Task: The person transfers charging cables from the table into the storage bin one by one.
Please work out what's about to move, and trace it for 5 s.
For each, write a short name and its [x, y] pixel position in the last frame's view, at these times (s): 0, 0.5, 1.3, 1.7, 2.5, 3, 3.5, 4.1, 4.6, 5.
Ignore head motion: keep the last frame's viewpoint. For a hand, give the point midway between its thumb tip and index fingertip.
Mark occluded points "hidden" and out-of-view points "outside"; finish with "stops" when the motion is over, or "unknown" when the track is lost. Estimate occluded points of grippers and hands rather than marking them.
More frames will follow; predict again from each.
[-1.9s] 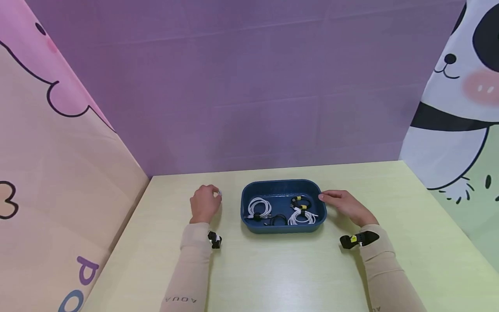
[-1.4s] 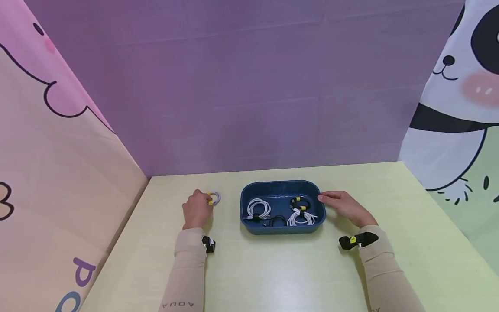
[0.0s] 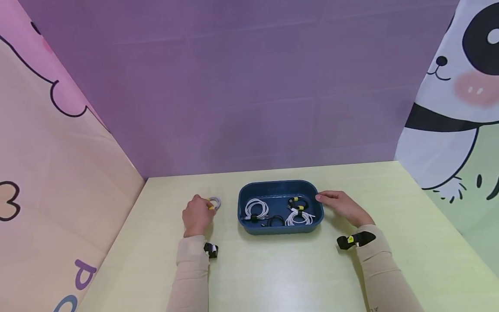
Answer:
coiled white cable with yellow ties: [214, 204] [214, 202] [217, 192] [219, 188] [221, 184] [225, 181] [230, 180] [233, 179] [235, 179] [237, 179]
left hand: [207, 208] [207, 206] [211, 196] [213, 192] [214, 188] [218, 186] [222, 185] [224, 184] [227, 184] [229, 183]

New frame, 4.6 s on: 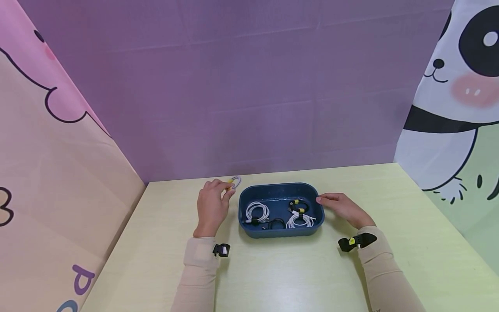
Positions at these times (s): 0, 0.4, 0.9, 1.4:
coiled white cable with yellow ties: [235, 182] [238, 182] [241, 182] [246, 183]
left hand: [227, 187] [229, 187] [232, 187] [238, 188]

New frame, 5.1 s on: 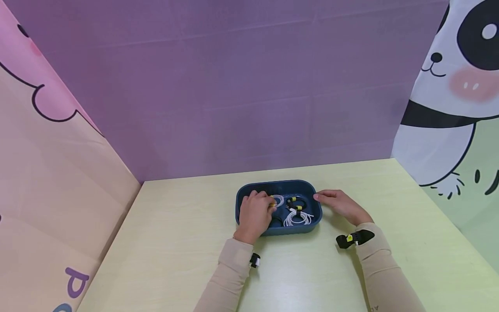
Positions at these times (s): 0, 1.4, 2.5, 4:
left hand: [268, 204] [269, 208] [261, 197] [231, 192]

